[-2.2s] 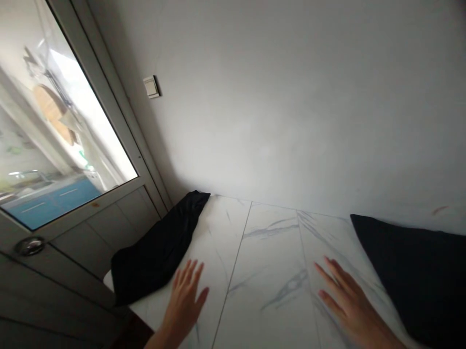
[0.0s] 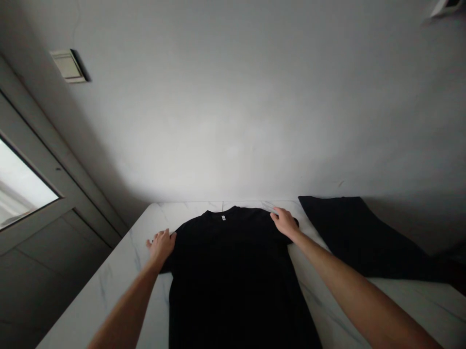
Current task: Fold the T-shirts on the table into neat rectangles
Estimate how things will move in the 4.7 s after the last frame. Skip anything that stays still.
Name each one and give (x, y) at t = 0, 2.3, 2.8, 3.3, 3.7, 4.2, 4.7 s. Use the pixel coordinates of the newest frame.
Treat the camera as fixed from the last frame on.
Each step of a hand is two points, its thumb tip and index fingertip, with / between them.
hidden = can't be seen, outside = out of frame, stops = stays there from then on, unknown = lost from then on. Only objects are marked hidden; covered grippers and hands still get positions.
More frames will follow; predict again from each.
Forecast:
black T-shirt with white neck label: (233, 286) (245, 301) (246, 297) (246, 297) (240, 271) (237, 265) (244, 278)
right hand: (273, 214)/(272, 209) outside unknown

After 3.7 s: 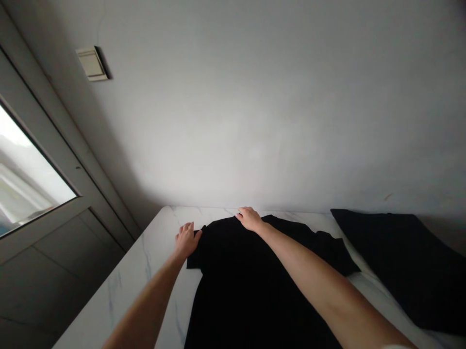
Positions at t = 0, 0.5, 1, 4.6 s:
black T-shirt with white neck label: (258, 291) (255, 281) (264, 300) (258, 281)
left hand: (199, 232)/(196, 227) (194, 221)/(193, 219) (177, 315)/(178, 315) (226, 214)/(226, 214)
right hand: (237, 215)/(238, 216) (238, 210)/(238, 209) (199, 239)/(200, 233) (314, 214)/(313, 219)

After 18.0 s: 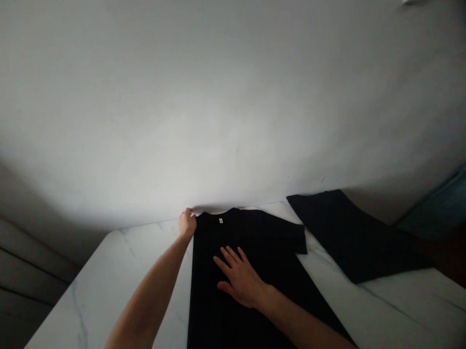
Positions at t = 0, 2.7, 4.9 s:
black T-shirt with white neck label: (248, 286) outside outside
left hand: (195, 215)/(195, 209) (229, 223)/(227, 224) outside
right hand: (218, 287)/(214, 259) outside (305, 240)/(301, 229)

